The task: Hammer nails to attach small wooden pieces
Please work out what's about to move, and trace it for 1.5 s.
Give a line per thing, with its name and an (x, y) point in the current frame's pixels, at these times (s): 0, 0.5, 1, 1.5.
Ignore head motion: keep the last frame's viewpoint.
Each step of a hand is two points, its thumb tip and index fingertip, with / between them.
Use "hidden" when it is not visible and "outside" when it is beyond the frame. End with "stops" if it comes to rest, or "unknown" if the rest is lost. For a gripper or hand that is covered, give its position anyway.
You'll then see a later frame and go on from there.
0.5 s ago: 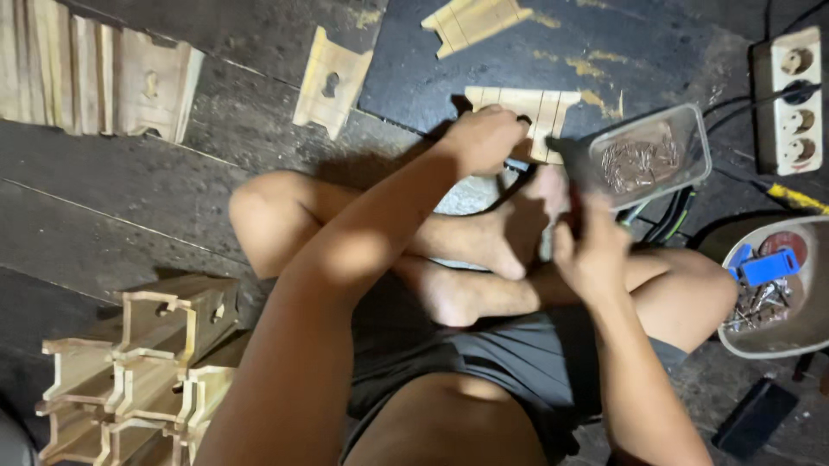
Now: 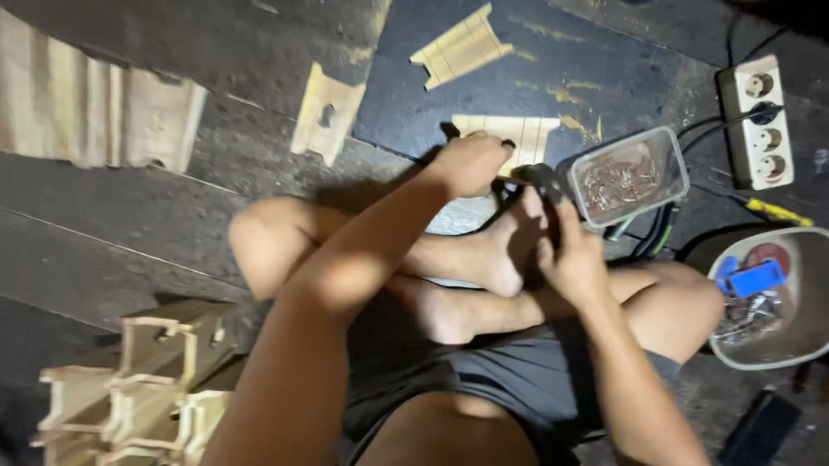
hammer with red handle: (549, 205) (592, 233) (595, 246) (597, 253)
wooden assembly with keyhole slot: (505, 145) (506, 140) (484, 151) (508, 135)
left hand: (493, 172)/(498, 163) (486, 165)/(505, 145) (450, 167)/(457, 156) (466, 148)/(470, 134)
right hand: (548, 233)/(560, 194) (584, 259)/(597, 209) (589, 259)/(587, 249) (635, 189)/(638, 171)

